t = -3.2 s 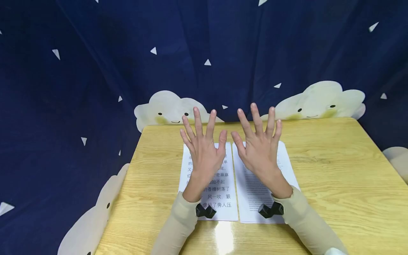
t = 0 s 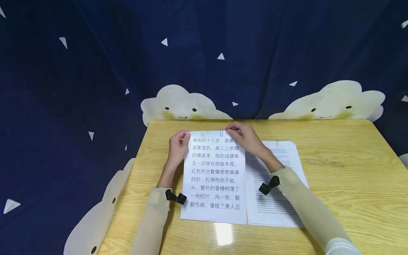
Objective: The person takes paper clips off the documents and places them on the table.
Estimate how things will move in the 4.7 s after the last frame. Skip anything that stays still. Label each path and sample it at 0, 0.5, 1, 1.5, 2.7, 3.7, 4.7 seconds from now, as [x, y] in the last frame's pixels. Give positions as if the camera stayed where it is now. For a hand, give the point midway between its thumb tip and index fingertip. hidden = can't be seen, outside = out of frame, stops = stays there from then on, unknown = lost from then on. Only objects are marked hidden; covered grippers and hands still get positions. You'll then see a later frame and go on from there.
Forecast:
document with large Chinese print: [215, 176] [221, 173] [220, 174] [223, 173] [225, 173] stops
blue paper clip: [221, 133] [231, 129] [232, 129] [233, 130] stops
yellow paper clip: [203, 134] [210, 128] [209, 128] [211, 130] stops
left hand: [193, 134] [198, 129] [198, 129] [200, 132] stops
right hand: [228, 131] [234, 127] [235, 128] [236, 128] [236, 127] stops

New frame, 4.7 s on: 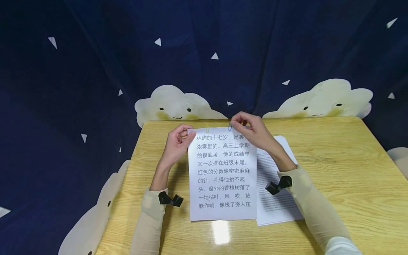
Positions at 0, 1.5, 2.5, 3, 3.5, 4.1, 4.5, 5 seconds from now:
blue paper clip: [230, 127] [247, 127] [267, 128] [277, 126] [288, 126] [296, 127] [297, 131] [297, 134]
right hand: [233, 125] [250, 125] [269, 127] [279, 124] [291, 125] [298, 125] [300, 128] [299, 132]

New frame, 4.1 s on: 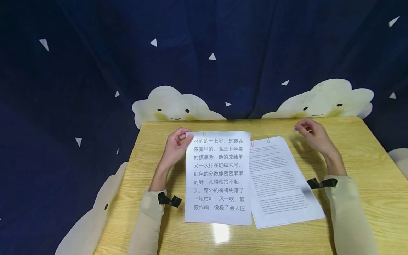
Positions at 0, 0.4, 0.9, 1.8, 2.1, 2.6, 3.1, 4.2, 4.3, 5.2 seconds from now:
blue paper clip: [295, 130] [296, 133] [296, 136] [295, 136] stops
right hand: [298, 127] [299, 129] [299, 133] [297, 133] [296, 133] [296, 130] [289, 122] [241, 137] [239, 136] [221, 136]

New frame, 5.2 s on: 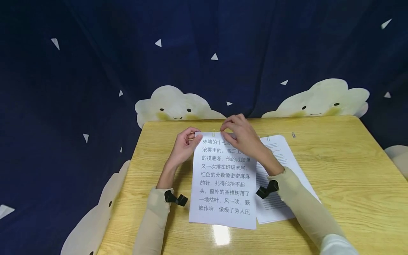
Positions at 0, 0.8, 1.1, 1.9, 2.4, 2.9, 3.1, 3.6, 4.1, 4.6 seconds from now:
yellow paper clip: [214, 135] [214, 134] [214, 134] [215, 134] [216, 133] [221, 130] [225, 129] [233, 130] [242, 129] [249, 127]
right hand: [223, 133] [217, 132] [217, 132] [218, 132] [218, 131] [223, 128] [227, 127] [234, 129] [245, 127] [252, 126]

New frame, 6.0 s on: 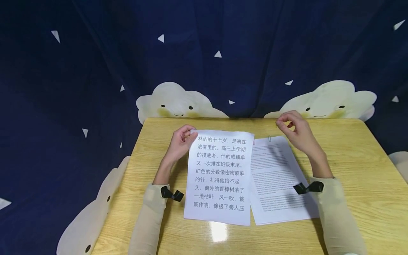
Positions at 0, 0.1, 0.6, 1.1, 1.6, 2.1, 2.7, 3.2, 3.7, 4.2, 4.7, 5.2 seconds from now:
yellow paper clip: [276, 125] [278, 125] [288, 124] [294, 125] [298, 127] [299, 132] [303, 135] stops
left hand: [199, 133] [199, 133] [198, 133] [198, 133] [198, 133] [198, 133] [199, 133] [199, 133] [199, 133] [199, 133] [196, 134] [190, 136]
right hand: [279, 124] [281, 123] [291, 122] [297, 122] [300, 124] [301, 129] [305, 133] [307, 135] [306, 134] [307, 134] [302, 133] [284, 145]

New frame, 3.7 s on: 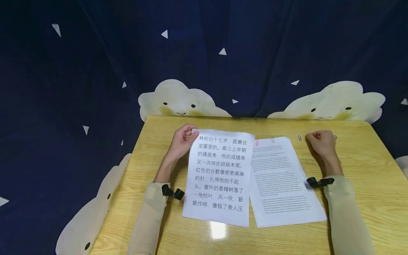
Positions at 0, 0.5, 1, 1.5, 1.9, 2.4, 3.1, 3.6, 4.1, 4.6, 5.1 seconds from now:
document with large Chinese print: [219, 176] [219, 176] [218, 175] [214, 174] [210, 173] stops
left hand: [200, 132] [200, 132] [198, 133] [191, 135] [192, 135] [191, 136] [192, 130] [220, 139] [239, 142] [246, 145] [249, 141]
right hand: [310, 136] [311, 136] [306, 135] [287, 146] [268, 157] [241, 172] [250, 171] [271, 166] [274, 166] [280, 165] [286, 159]

